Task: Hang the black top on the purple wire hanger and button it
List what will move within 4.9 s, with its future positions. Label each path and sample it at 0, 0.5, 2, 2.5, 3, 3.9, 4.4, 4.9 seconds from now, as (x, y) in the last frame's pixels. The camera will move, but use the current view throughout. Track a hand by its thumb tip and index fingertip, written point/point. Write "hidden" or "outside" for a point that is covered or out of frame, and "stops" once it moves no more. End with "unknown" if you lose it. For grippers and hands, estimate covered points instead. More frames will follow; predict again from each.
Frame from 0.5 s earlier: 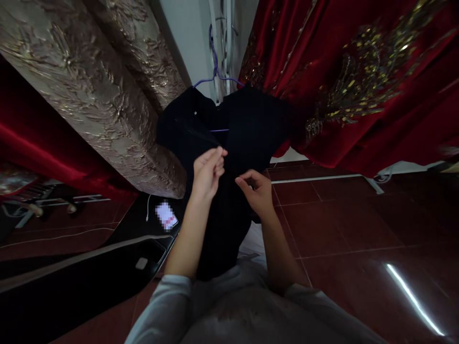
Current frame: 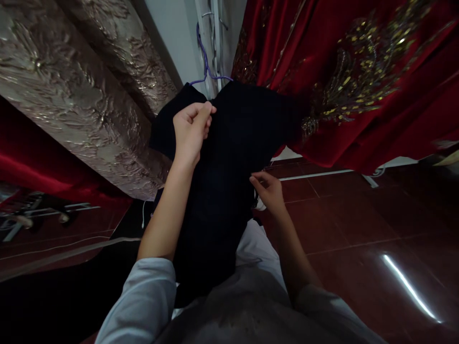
black top: (219, 167) (212, 175) (201, 204) (202, 212) (207, 203) (208, 194) (226, 167) (220, 170)
purple wire hanger: (209, 84) (209, 84) (209, 84) (209, 84) (209, 84) (216, 93) (207, 84) (206, 82)
left hand: (213, 95)/(215, 114) (218, 110)/(211, 124) (147, 119)/(146, 129) (214, 128)/(208, 135) (191, 181)/(185, 179) (184, 105)/(183, 100) (179, 89)/(171, 93) (177, 92)/(174, 101)
right hand: (250, 177)/(249, 176) (214, 114)/(221, 116) (231, 152)/(232, 154) (203, 146)/(199, 150) (224, 130)/(214, 124) (237, 131)/(238, 134) unknown

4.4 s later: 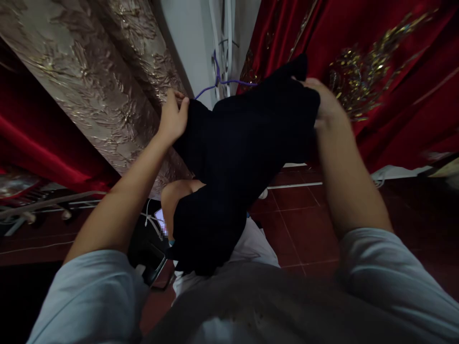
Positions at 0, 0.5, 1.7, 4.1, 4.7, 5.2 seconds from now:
black top: (231, 167) (226, 168) (215, 176) (225, 168) (230, 158) (226, 164)
purple wire hanger: (221, 93) (221, 91) (245, 97) (237, 104) stops

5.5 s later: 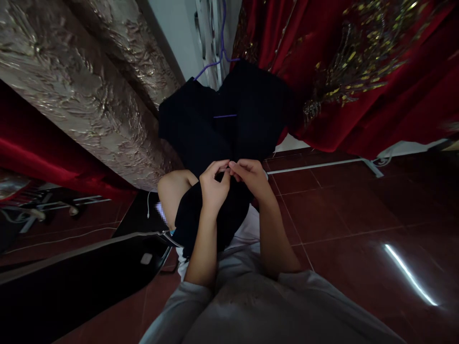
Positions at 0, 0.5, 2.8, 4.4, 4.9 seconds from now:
black top: (222, 151) (221, 151) (215, 192) (225, 159) (220, 171)
purple wire hanger: (223, 76) (223, 76) (223, 76) (216, 64) (197, 56)
left hand: (230, 169)/(232, 163) (235, 167)/(238, 166) (191, 161)/(181, 163) (186, 72)/(184, 72) (189, 62)/(199, 67)
right hand: (229, 164)/(233, 177) (237, 75)/(229, 92) (216, 121)/(219, 129) unknown

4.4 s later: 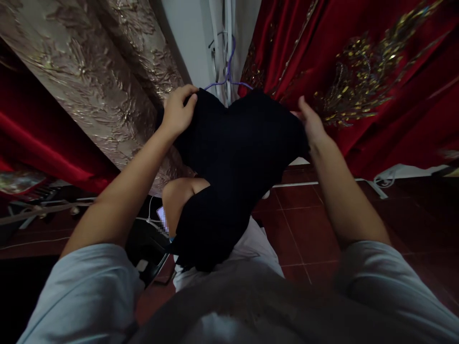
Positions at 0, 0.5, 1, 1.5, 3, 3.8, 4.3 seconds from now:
black top: (229, 170) (225, 181) (198, 199) (218, 180) (222, 167) (215, 165) (221, 175)
purple wire hanger: (228, 92) (216, 91) (187, 143) (190, 109) (219, 96) stops
left hand: (201, 94)/(199, 93) (206, 89)/(214, 93) (193, 141)/(196, 147) (166, 112)/(170, 105) (226, 184)/(214, 169) (236, 180)/(237, 168) (230, 105)/(224, 102)

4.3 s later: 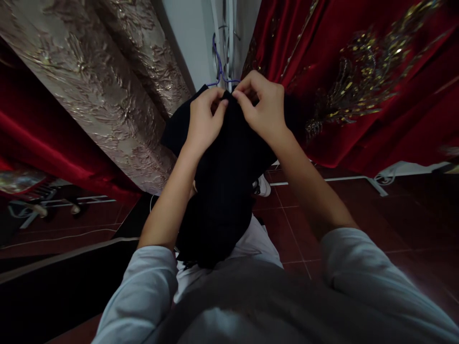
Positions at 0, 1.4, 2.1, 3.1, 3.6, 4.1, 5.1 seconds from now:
black top: (222, 172) (222, 191) (219, 195) (218, 187) (231, 168) (231, 159) (211, 177)
purple wire hanger: (222, 88) (222, 88) (222, 88) (223, 95) (222, 89) (218, 82) (230, 95)
left hand: (232, 101)/(226, 98) (202, 147)/(197, 153) unknown
right hand: (231, 90)/(234, 98) (223, 171)/(223, 169) (221, 132)/(227, 132) (263, 128)/(259, 119) unknown

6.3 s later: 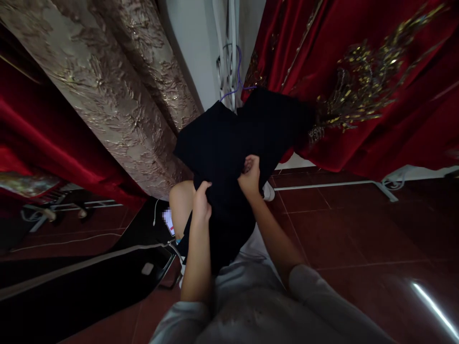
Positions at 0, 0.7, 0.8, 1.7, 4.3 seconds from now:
black top: (229, 167) (232, 166) (232, 165) (233, 167) (222, 191)
left hand: (209, 181)/(205, 174) (242, 193)/(245, 190) (243, 190)/(246, 186) (233, 186)/(233, 183) (182, 148)/(179, 155)
right hand: (237, 167)/(246, 160) (241, 180)/(248, 192) (242, 180)/(249, 192) (237, 177)/(235, 185) unknown

